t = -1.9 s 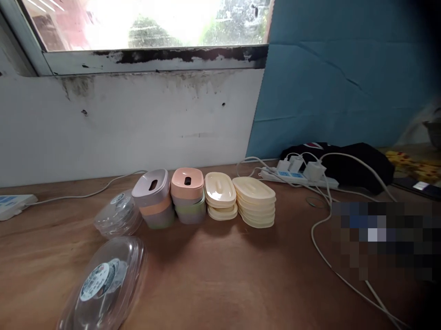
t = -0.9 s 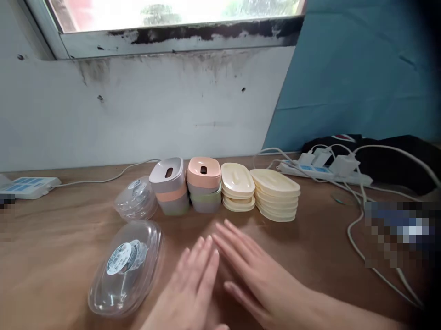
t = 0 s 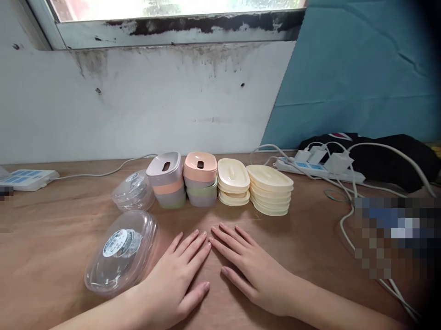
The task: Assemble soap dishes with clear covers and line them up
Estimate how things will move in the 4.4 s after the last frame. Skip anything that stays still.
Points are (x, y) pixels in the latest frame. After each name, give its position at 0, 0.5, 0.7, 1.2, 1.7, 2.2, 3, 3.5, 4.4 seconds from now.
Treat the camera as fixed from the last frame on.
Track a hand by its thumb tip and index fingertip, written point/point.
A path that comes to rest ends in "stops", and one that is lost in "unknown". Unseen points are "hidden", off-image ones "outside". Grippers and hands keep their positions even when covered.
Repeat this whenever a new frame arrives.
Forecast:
cream soap dish base: (270, 178) (270, 178) (270, 178) (267, 178) (275, 167) (221, 248) (220, 247) stops
pink slotted soap tray: (200, 167) (200, 167) (200, 167) (200, 167) (200, 167) (200, 167) (200, 167) (200, 167) (245, 221)
left hand: (207, 283)/(214, 242) (207, 282)/(214, 243) (207, 284)/(214, 244) (207, 284)/(214, 243) (204, 283)/(211, 239) (200, 265)/(194, 224) (202, 270)/(194, 229) stops

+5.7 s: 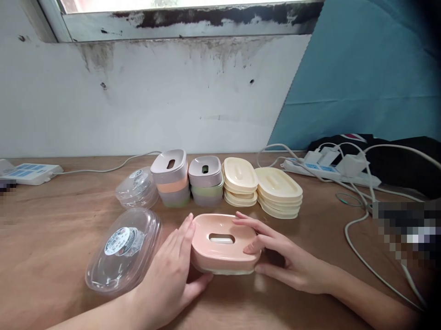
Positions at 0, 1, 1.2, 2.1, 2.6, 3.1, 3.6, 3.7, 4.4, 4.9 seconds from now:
pink slotted soap tray: (225, 242) (226, 243) (225, 245) (225, 244) (223, 242) (226, 245) (226, 250) (225, 249) (225, 252) (225, 248)
clear cover with sticker: (123, 247) (125, 246) (124, 247) (125, 243) (153, 238) (188, 222) (225, 245) stops
left hand: (202, 269)/(197, 220) (134, 262)/(110, 219) (136, 253)/(102, 217) (128, 247)/(108, 216) (171, 266)/(149, 205) (201, 245)/(182, 206) (211, 277)/(224, 237) (211, 277)/(222, 237) (215, 277)/(222, 240) (211, 273)/(223, 237)
right hand: (255, 265)/(248, 257) (249, 272)/(255, 265) (250, 271)/(251, 263) (254, 271)/(235, 234) (252, 271)/(240, 215) (257, 274)/(243, 210) (257, 280)/(238, 229) (257, 278)/(240, 236) (256, 279)/(248, 243) (255, 277)/(250, 242)

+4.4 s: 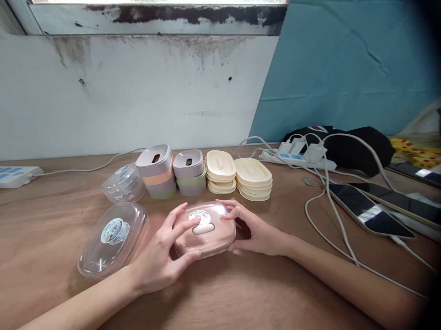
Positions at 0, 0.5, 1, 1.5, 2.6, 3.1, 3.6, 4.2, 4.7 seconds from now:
pink slotted soap tray: (205, 231) (205, 227) (205, 227) (205, 229) (237, 193) (283, 177) (285, 181) stops
clear cover with sticker: (204, 226) (205, 224) (204, 222) (205, 224) (238, 186) (284, 171) (285, 175) stops
left hand: (195, 251)/(201, 220) (192, 249)/(201, 218) (193, 246)/(198, 216) (193, 247)/(198, 216) (195, 248)/(184, 204) (195, 253)/(195, 214) (201, 257)/(202, 222) (200, 254)/(196, 217) (201, 253)/(196, 216)
right hand: (230, 249)/(223, 221) (229, 248)/(224, 220) (229, 247)/(223, 219) (230, 248)/(224, 220) (245, 214)/(250, 176) (276, 183)/(294, 170) (270, 176)/(282, 149) (215, 252)/(201, 219) (216, 253)/(201, 220)

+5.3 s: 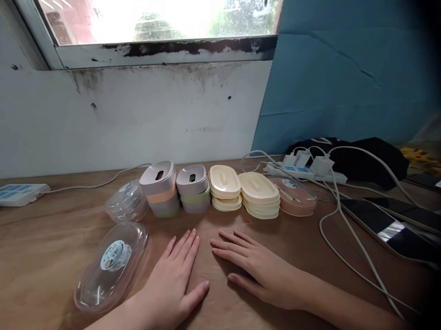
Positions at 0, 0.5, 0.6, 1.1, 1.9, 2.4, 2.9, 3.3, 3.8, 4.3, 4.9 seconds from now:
cream soap dish base: hidden hidden hidden (213, 251) (211, 254) (211, 254) (210, 253) (211, 253) (214, 265) (210, 259) (210, 254)
cream soap dish base: (258, 187) (256, 187) (257, 187) (213, 251) (211, 254) (211, 254) (210, 253) (211, 253) (213, 265) (210, 259) (210, 254)
lavender slotted soap tray: (192, 179) (192, 179) (192, 179) (192, 179) (192, 179) (198, 178) (197, 165) (186, 218) (213, 247) stops
left hand: (209, 281)/(202, 238) (208, 282)/(200, 238) (208, 282)/(200, 238) (190, 253)/(177, 216) (201, 282)/(197, 239) (209, 181)/(199, 177) (203, 185)/(197, 168) (178, 253)/(186, 229) (196, 278)/(211, 261) (199, 288)/(210, 260) (131, 267)/(108, 233)
right hand: (230, 280)/(210, 253) (258, 203)/(253, 194) (260, 201)/(256, 195) (247, 261)/(232, 258) (242, 275)/(221, 248) (242, 276)/(221, 248) (241, 275)/(220, 230) (241, 268)/(224, 222) (241, 271)/(224, 222) (240, 269)/(220, 229) (240, 268)/(220, 230)

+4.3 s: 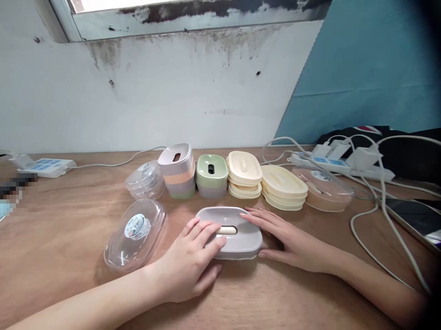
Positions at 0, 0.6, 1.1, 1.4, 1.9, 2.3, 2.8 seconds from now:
clear cover with sticker: (135, 234) (141, 231) (168, 220) (214, 216) (227, 227) (228, 230) (231, 234)
left hand: (216, 266)/(227, 242) (152, 239)/(130, 207) (173, 239)/(159, 194) (216, 242)/(207, 199) (223, 254)/(224, 214) (224, 260)/(230, 216) (219, 262)/(233, 220)
right hand: (258, 254)/(239, 214) (259, 254)/(239, 215) (259, 260)/(243, 206) (259, 259)/(244, 206) (258, 250)/(241, 210) (259, 254)/(240, 212) (256, 261)/(241, 208)

